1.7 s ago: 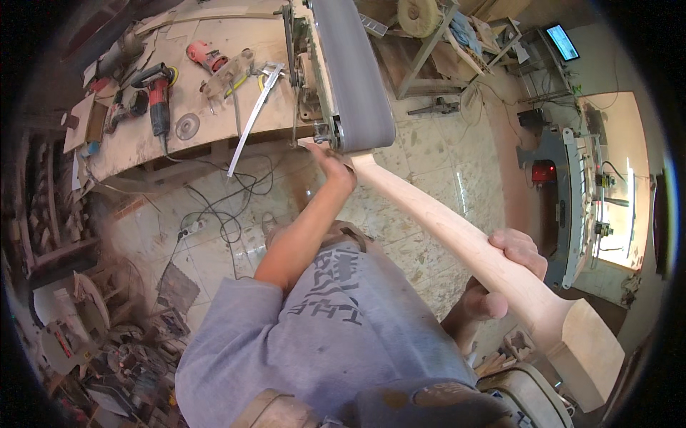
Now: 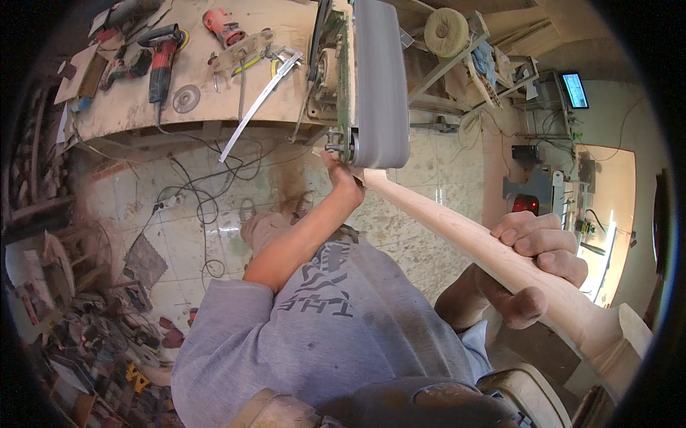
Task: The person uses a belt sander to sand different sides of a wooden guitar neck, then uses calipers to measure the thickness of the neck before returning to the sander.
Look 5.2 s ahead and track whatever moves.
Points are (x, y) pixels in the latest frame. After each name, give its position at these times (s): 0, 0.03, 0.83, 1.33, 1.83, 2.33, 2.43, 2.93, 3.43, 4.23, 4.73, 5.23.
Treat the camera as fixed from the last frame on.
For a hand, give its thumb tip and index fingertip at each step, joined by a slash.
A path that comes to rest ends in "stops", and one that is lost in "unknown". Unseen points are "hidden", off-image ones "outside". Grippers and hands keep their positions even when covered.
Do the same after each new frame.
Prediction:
wooden guitar neck: (469, 238) (469, 237) (474, 230) (473, 221) (480, 213) (482, 209) (481, 208) (483, 202) (479, 210) (479, 211) (482, 202) (482, 192)
right hand: (532, 316)/(552, 256) (530, 317)/(552, 255) (537, 302)/(559, 237) (555, 288)/(563, 217) (574, 257)/(565, 192) (587, 254)/(567, 191) (587, 250)/(567, 189) (594, 233)/(569, 178) (586, 255)/(572, 185) (592, 260)/(566, 174) (600, 236)/(567, 161) (598, 212)/(567, 142)

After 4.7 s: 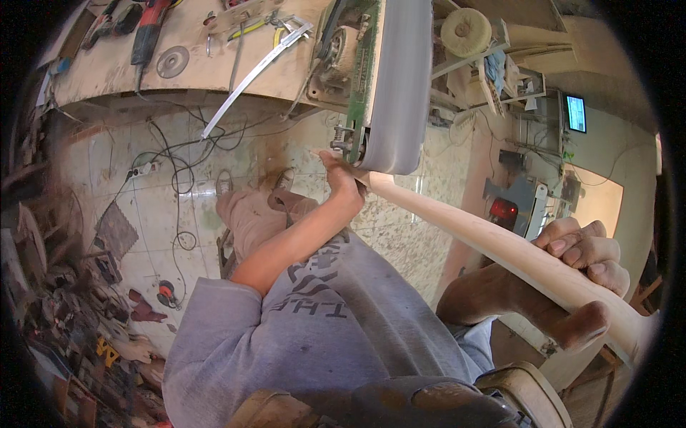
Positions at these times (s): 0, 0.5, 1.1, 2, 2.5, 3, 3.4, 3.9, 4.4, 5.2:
wooden guitar neck: (493, 241) (496, 233) (500, 231) (504, 215) (508, 223) (500, 206) (507, 207) stops
left hand: (322, 152)/(349, 144) (324, 152)/(352, 146) (325, 153)/(356, 149) (328, 152)/(357, 150) (331, 154)/(362, 153) (329, 152)/(363, 152) (334, 152)/(366, 151) (336, 151)/(368, 152) stops
right hand: (598, 339)/(599, 266) (605, 319)/(607, 251) (611, 307)/(603, 249) (625, 276)/(612, 234) (634, 279)/(619, 234) (634, 254)/(601, 236) (638, 245)/(603, 231) (640, 234)/(605, 230) (638, 224)/(602, 221) (644, 219)/(609, 204)

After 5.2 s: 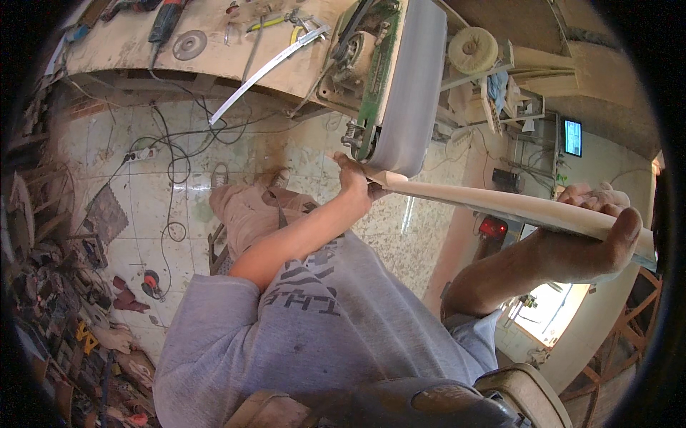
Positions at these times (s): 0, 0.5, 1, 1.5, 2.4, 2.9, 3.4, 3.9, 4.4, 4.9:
wooden guitar neck: (508, 204) (515, 204) (509, 204) (506, 205) (507, 204) (509, 206) (505, 205) (495, 214) (435, 261) (451, 266)
left hand: (340, 151)/(375, 156) (343, 151)/(379, 155) (342, 149)/(376, 155) (341, 148)/(376, 154) (341, 147)/(375, 153) (339, 148)/(374, 153) (339, 147)/(372, 148) (335, 146)/(360, 150) (329, 171)/(341, 169) (325, 132)/(355, 138)
right hand: (634, 209)/(602, 200) (644, 210)/(607, 205) (641, 204)/(604, 199) (643, 214)/(603, 204) (645, 216)/(605, 207) (645, 224)/(604, 205) (647, 224)/(601, 210) (606, 274)/(595, 232) (512, 346)/(532, 305) (531, 357)/(540, 315)

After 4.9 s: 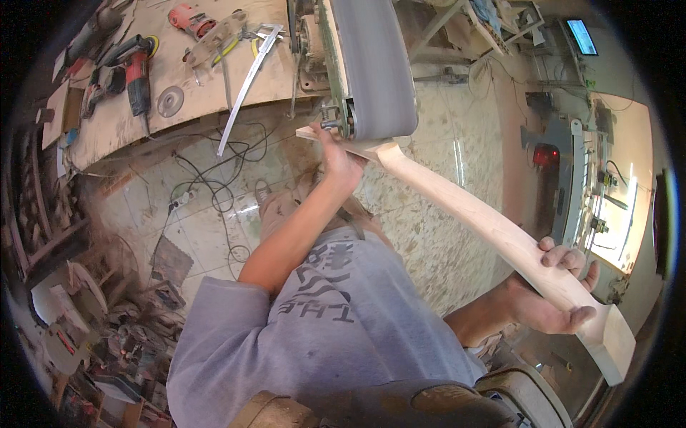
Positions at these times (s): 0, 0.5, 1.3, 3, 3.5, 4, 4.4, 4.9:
wooden guitar neck: (478, 217) (485, 216) (489, 218) (495, 206) (497, 203) (500, 195) (501, 190) (505, 181)
left hand: (317, 123)/(351, 115) (324, 124)/(355, 119) (331, 125)/(356, 123) (330, 134)/(356, 123) stops
right hand: (589, 314)/(595, 256) (600, 342)/(611, 272) (595, 355)/(617, 269) (606, 337)/(638, 209) (613, 326)/(636, 199) (626, 305)/(640, 200) (629, 290)/(643, 191) (644, 255)/(642, 174)

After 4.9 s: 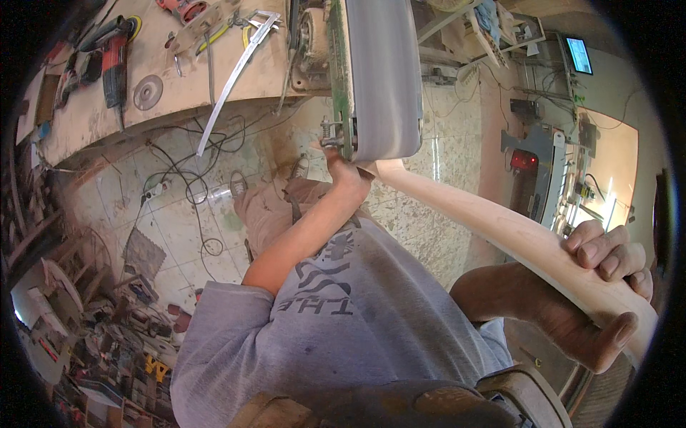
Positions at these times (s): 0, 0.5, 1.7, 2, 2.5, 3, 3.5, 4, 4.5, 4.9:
wooden guitar neck: (506, 228) (510, 225) (509, 229) (510, 224) (514, 220) (516, 217) (508, 230) (506, 233) (512, 222) (517, 216)
right hand: (611, 344)/(630, 279) (622, 324)/(632, 262) (610, 354)/(634, 279) (618, 338)/(635, 268) (636, 310)/(634, 253) (637, 303)/(632, 250) (613, 354)/(629, 276) (601, 373)/(626, 285) (629, 317)/(633, 259) (639, 308)/(637, 252)

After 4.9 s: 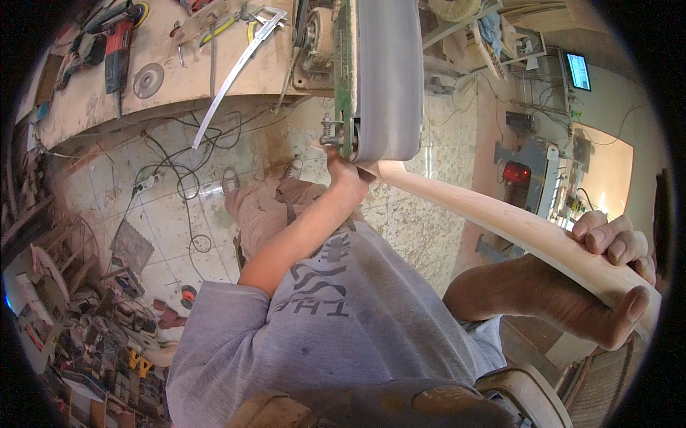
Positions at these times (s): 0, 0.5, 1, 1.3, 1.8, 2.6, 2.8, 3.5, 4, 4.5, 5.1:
wooden guitar neck: (512, 223) (511, 225) (509, 227) (506, 232) (511, 228) (510, 221) (510, 222) (512, 216) (512, 215) (512, 213) (513, 197)
right hand: (633, 310)/(631, 258) (632, 318)/(629, 269) (628, 325)/(630, 270) (613, 346)/(630, 278) (622, 329)/(631, 265) (632, 318)/(632, 257) (634, 320)/(630, 260) (637, 301)/(624, 255) (635, 298)/(625, 248) (639, 291)/(626, 248) (646, 257)/(644, 218)

